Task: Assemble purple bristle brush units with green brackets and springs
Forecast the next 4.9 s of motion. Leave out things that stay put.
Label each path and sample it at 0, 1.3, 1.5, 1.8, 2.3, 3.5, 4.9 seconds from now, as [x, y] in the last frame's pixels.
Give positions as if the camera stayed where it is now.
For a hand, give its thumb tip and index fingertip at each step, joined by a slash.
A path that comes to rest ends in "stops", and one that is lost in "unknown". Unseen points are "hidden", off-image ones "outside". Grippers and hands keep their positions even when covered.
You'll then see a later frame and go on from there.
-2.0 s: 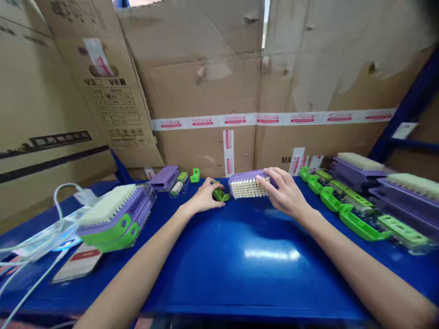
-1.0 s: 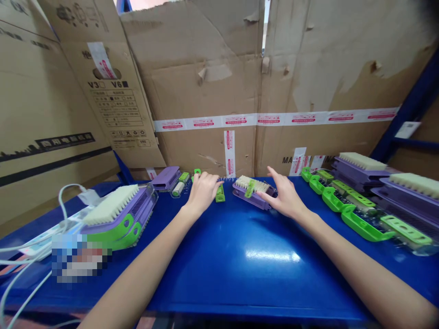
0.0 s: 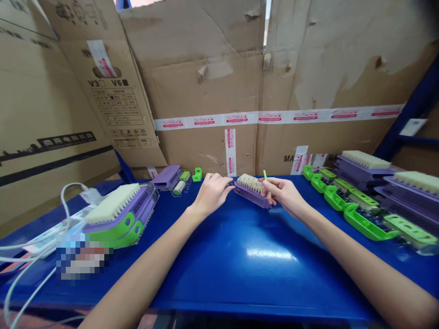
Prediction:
flat green slotted plate: [265, 176] [262, 185] stops
left hand: [234, 186]/[233, 182] [190, 183]/[183, 184] [191, 183]/[183, 182] [191, 182]/[184, 184] [194, 183]/[190, 178] [189, 179]/[190, 178] [194, 186]/[194, 185]
right hand: [262, 181]/[258, 187] [262, 191]/[259, 180] stops

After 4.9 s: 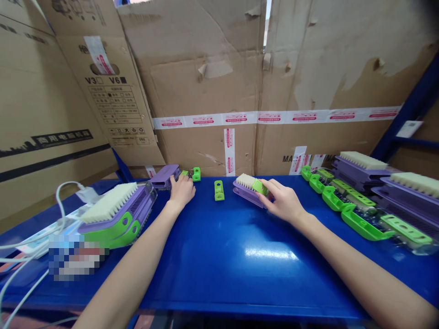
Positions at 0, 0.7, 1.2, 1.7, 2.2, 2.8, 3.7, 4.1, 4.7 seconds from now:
flat green slotted plate: [259, 186] hidden hidden hidden hidden [177, 184] stops
left hand: [193, 186]/[192, 184] [247, 202]/[252, 198] [177, 180]/[179, 179] [172, 181]/[174, 181] [176, 186]/[176, 184] [224, 188]/[218, 183] [200, 190]/[206, 188] [202, 189]/[207, 187] [204, 188]/[205, 185]
right hand: [259, 194]/[256, 181] [250, 200]/[246, 189] [252, 199]/[248, 187] [253, 198]/[248, 189] [254, 198]/[249, 189] [253, 198]/[248, 189] [262, 190]/[257, 181] [266, 187]/[261, 179] [270, 182]/[270, 173]

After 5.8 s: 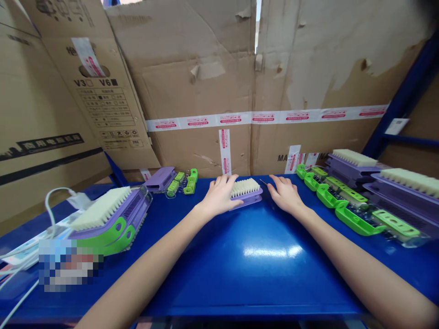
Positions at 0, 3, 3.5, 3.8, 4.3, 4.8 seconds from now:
purple bristle brush: [244, 192] hidden [155, 170] stops
purple bristle brush with green end: [110, 217] [110, 217] [109, 217] [106, 211] [217, 184] [239, 189]
right hand: [270, 184]/[269, 176] [268, 193]/[268, 181] [268, 192]/[268, 181] [270, 191]/[269, 181] [252, 197]/[256, 170] [256, 196]/[246, 178]

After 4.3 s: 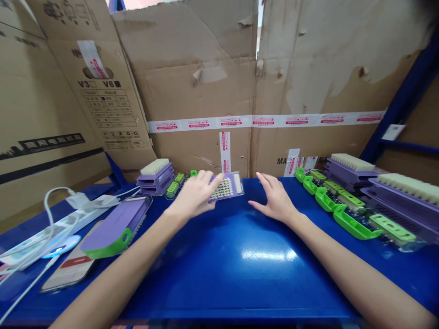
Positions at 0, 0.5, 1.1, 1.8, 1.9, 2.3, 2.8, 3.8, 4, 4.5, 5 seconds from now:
purple bristle brush with green end: [218, 186] [239, 191] [239, 193] [240, 191] [240, 191] [239, 193] [236, 194] [235, 195] [232, 193] [225, 191] [224, 190]
clear plastic cap: [237, 184] hidden hidden hidden hidden hidden [255, 197] [263, 200] [263, 206] [259, 210] [259, 210]
small white sponge on green plate: hidden hidden hidden hidden hidden hidden hidden [253, 195] [251, 195] [245, 192] [244, 190]
left hand: [211, 197]/[222, 176] [240, 193]/[246, 180] [239, 194]/[241, 185] [239, 197]/[246, 181] [239, 196]/[245, 181] [238, 198]/[241, 186] [239, 200]/[242, 184] [239, 198]/[239, 184] [235, 199]/[238, 185] [239, 204]/[233, 182] [240, 197]/[232, 183]
right hand: [251, 200]/[256, 173] [256, 199]/[246, 181] [252, 200]/[241, 183] [255, 200]/[240, 182] [256, 201]/[240, 183] [253, 203]/[241, 183] [249, 206]/[244, 180] [266, 176]/[261, 177] [265, 179]/[261, 179] [270, 192]/[270, 188] [274, 186]/[269, 182]

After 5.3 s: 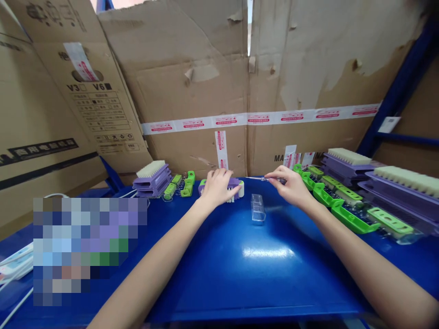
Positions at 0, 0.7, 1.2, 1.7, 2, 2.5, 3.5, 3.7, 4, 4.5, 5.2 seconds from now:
clear plastic cap: [258, 207] [258, 207] [258, 207] [258, 207] [258, 207] [258, 207] [258, 207] [258, 207] [252, 208] [251, 199] [252, 200]
thin metal pry tool: [263, 178] [256, 182] [254, 186] [252, 186] [253, 186] [254, 186] [266, 186] [264, 187] [264, 187] hidden hidden
small white sponge on green plate: [241, 189] [241, 189] [240, 189] [239, 188] [238, 189] [239, 190] [241, 187] [241, 185] [241, 173] [250, 191] [251, 197]
left hand: [240, 185]/[233, 175] [243, 185]/[242, 181] [241, 184]/[241, 180] [241, 183]/[240, 179] [241, 184]/[240, 180] [241, 185]/[241, 180] [245, 182]/[240, 179] [246, 179]/[239, 177] [241, 169]/[240, 167] [252, 180]/[250, 182] [241, 189]/[240, 187]
right hand: [269, 178]/[264, 179] [264, 181]/[260, 187] [260, 188]/[252, 188] [260, 189]/[252, 191] [261, 189]/[253, 190] [262, 188]/[255, 190] [270, 190]/[268, 184] [257, 194]/[257, 181] [252, 224]/[240, 193] [245, 209]/[251, 174] [245, 210]/[249, 178]

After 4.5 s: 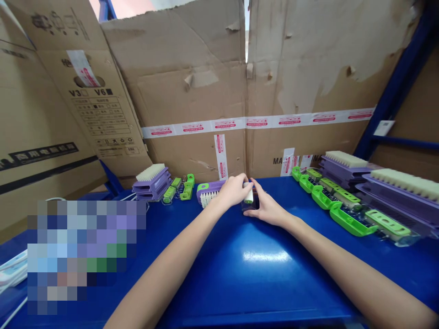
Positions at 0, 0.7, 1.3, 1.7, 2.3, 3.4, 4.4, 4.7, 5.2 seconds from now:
purple bristle brush with green end: [215, 194] [216, 194] [217, 193] [220, 193] [229, 194] [231, 199] [234, 198] stops
clear plastic cap: [250, 203] [250, 203] [251, 201] [254, 195] hidden hidden hidden hidden hidden
left hand: [251, 183]/[248, 185] [240, 192]/[239, 190] [237, 206]/[235, 190] [225, 198]/[215, 185] [226, 208]/[227, 185] [220, 215]/[226, 187] [229, 214]/[226, 182] [225, 216]/[223, 188] [228, 216]/[223, 191]
right hand: [244, 213]/[250, 177] [244, 214]/[247, 181] [247, 207]/[249, 180] [254, 199]/[255, 179] [246, 200]/[247, 178] [241, 213]/[237, 184] [243, 211]/[241, 181] stops

